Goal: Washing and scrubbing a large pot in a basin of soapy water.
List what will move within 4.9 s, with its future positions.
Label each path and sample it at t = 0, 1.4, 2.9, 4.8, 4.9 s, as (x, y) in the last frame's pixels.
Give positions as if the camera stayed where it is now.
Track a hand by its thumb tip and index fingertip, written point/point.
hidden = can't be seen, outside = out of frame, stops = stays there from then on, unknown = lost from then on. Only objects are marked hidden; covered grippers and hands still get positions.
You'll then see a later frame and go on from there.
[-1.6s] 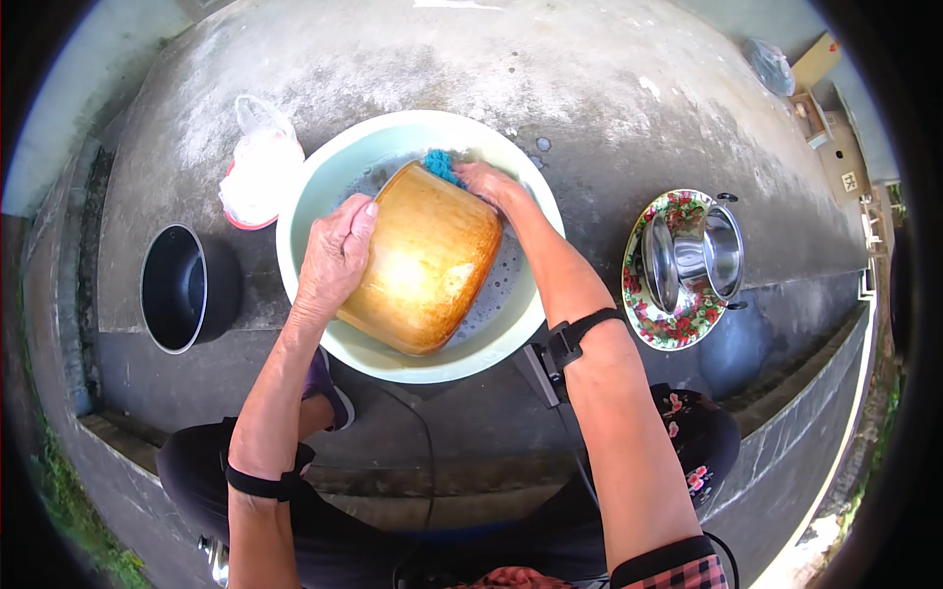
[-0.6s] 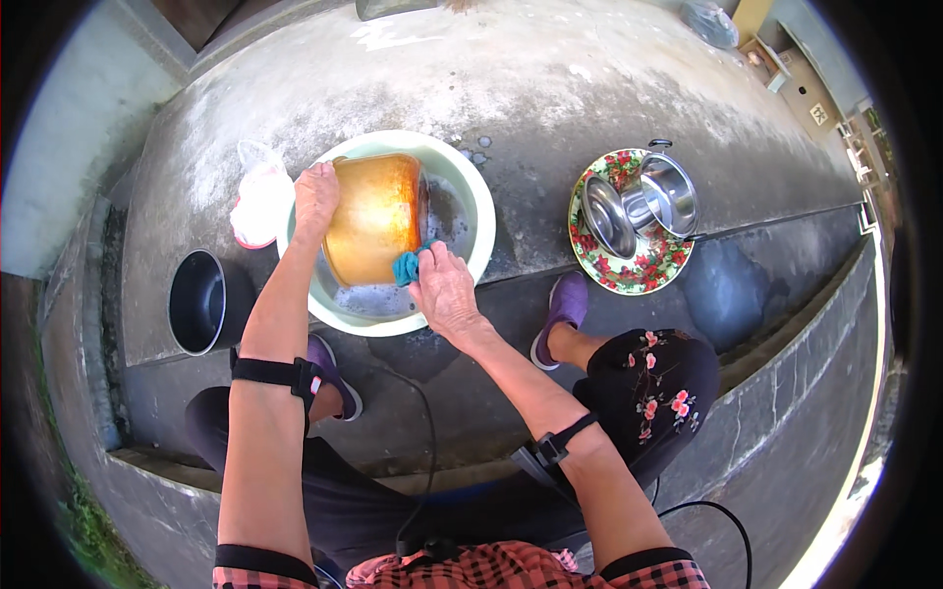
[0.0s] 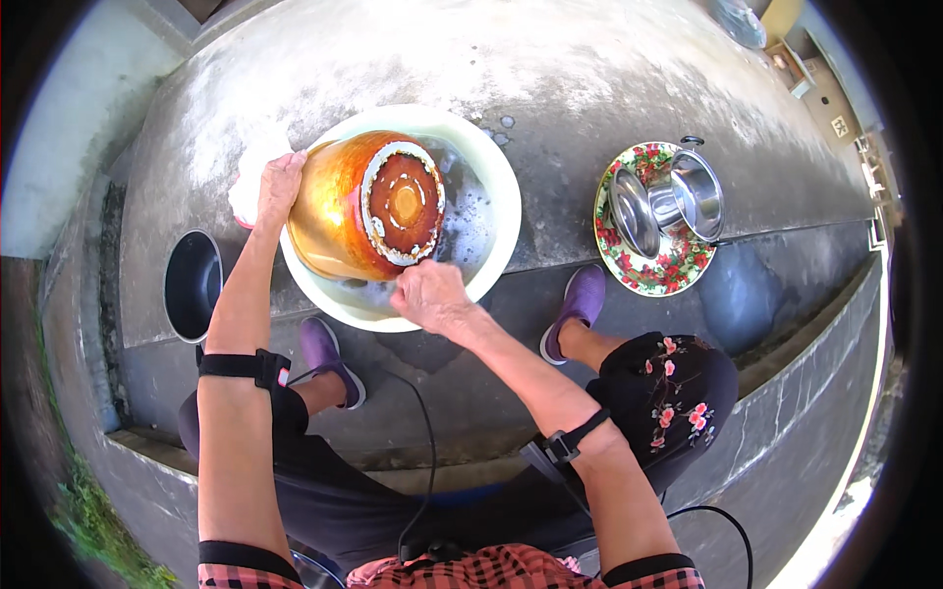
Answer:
large golden metal pot: (365, 205) (351, 191) (364, 213) (406, 224) (401, 224)
steel wool scrubber: hidden hidden (417, 189) (410, 148) (408, 150)
left hand: (301, 151)/(303, 166) (278, 163)/(308, 155) (309, 183)/(331, 177) (369, 155)/(377, 144) (367, 157)/(376, 146)
right hand: (398, 287)/(409, 292) (441, 213)/(443, 197) (424, 182)/(410, 163) (420, 145)/(426, 150) (418, 154)/(423, 153)

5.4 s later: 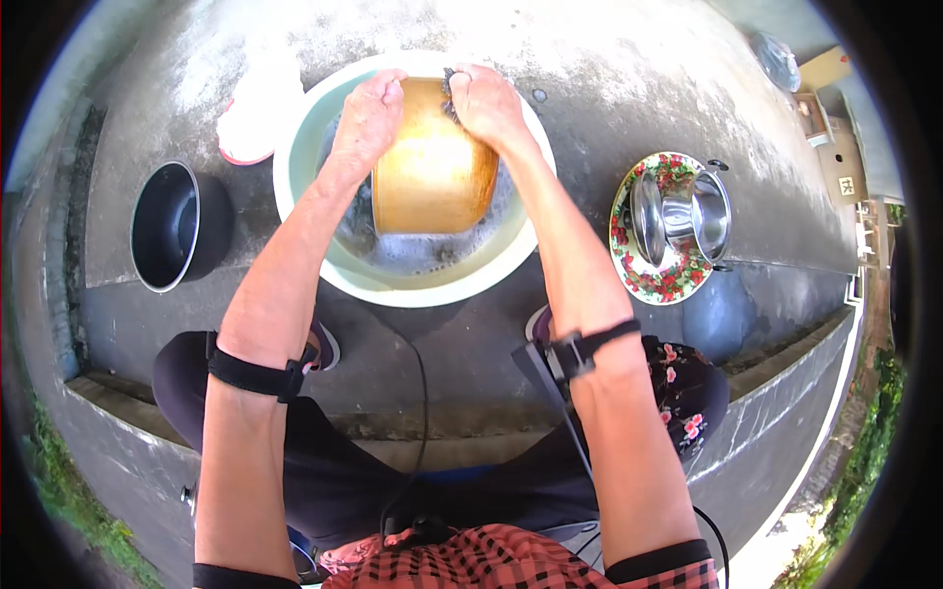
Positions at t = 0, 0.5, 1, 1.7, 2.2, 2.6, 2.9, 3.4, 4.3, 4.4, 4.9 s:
large golden metal pot: (432, 162) (425, 165) (423, 178) (433, 178) (424, 161) (414, 158) (403, 164) (410, 158) (422, 163) (413, 164) (421, 166)
steel wool scrubber: (451, 94) (444, 95) (394, 90) (404, 87) (403, 159) (380, 149) (402, 130) (402, 147) (403, 141) (365, 182) (423, 153)
left hand: (392, 87)/(399, 78) (381, 187)/(383, 187) (382, 184)/(386, 208) (384, 178)/(389, 210) (389, 170)/(390, 204) (375, 161)/(384, 180) (412, 178)/(414, 209) (428, 205)/(428, 224) (484, 233)/(486, 230) (484, 232)/(487, 225) (351, 139)/(386, 130)
right hand: (451, 89)/(457, 83) (461, 80)/(469, 79) (405, 67)/(413, 62) (418, 79)/(417, 75) (417, 126)/(413, 127) (399, 130)/(400, 126) (424, 104)/(424, 111) (430, 115)/(427, 122) (405, 118)/(406, 127) (387, 140)/(390, 150) (432, 130)/(432, 140)

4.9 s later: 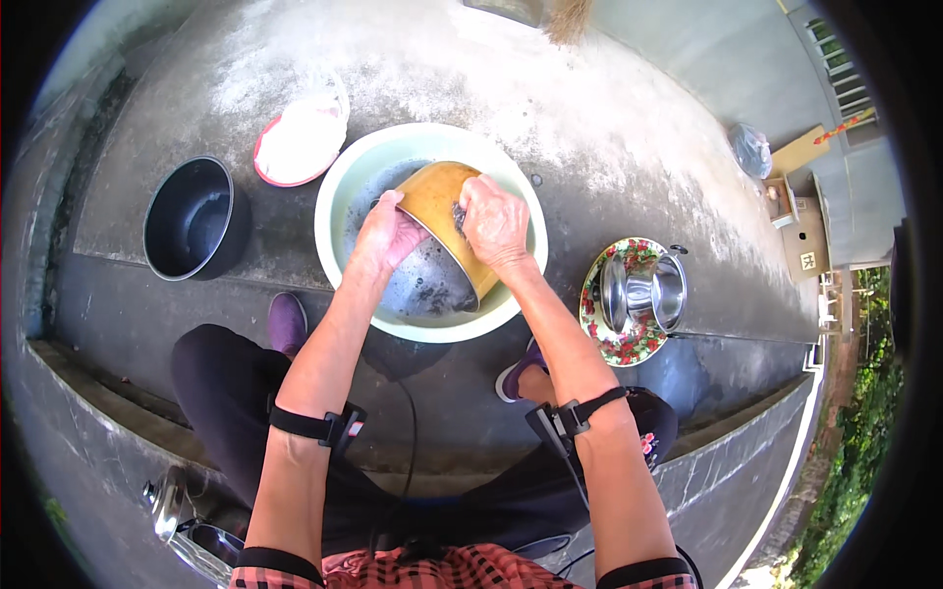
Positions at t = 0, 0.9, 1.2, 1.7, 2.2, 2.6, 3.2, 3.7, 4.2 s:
large golden metal pot: (449, 225) (463, 219) (458, 221) (466, 220) (456, 221) (469, 222) (453, 225) stops
steel wool scrubber: (460, 215) (465, 175) (456, 185) (475, 182) (473, 202) (500, 198) (491, 217) (491, 239) (504, 231)
left hand: (398, 188)/(425, 187) (490, 249)/(491, 246) (485, 250)/(488, 263) (484, 242)/(491, 257) (478, 246)/(482, 263) (474, 248)/(477, 267) (464, 251)/(464, 266) (468, 252)/(467, 261) (465, 247)/(464, 257)
right hand: (471, 198)/(469, 206) (456, 162)/(457, 168) (459, 165)/(459, 169) (475, 167)/(476, 168) (499, 177)/(494, 181) (513, 186)/(504, 187) (511, 199)/(503, 200) (512, 204)/(506, 207) (522, 210)/(515, 211)

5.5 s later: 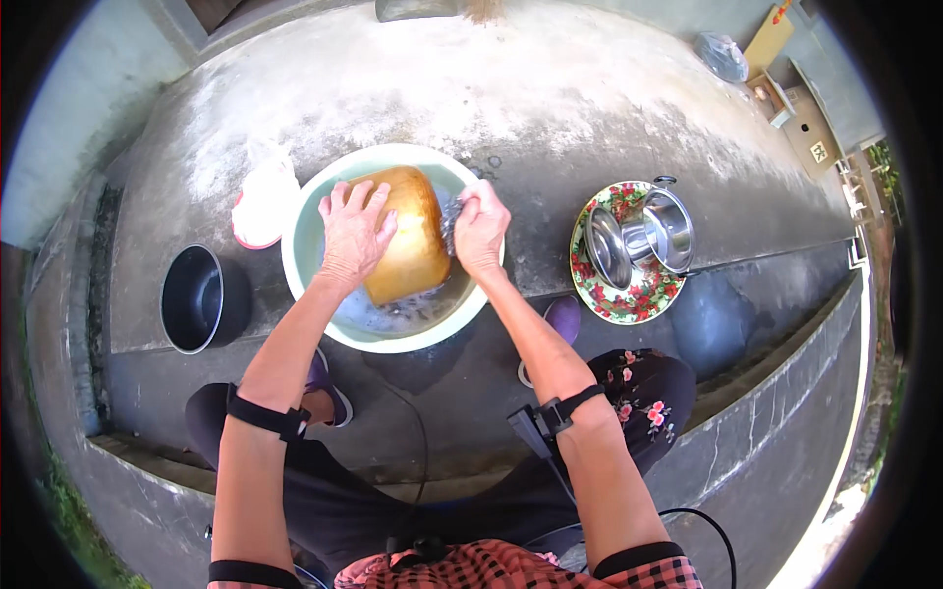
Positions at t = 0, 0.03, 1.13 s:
steel wool scrubber: (451, 224) (441, 231) (419, 175)
right hand: (473, 199)/(465, 198) (461, 205)/(453, 206) (426, 147)/(428, 152)

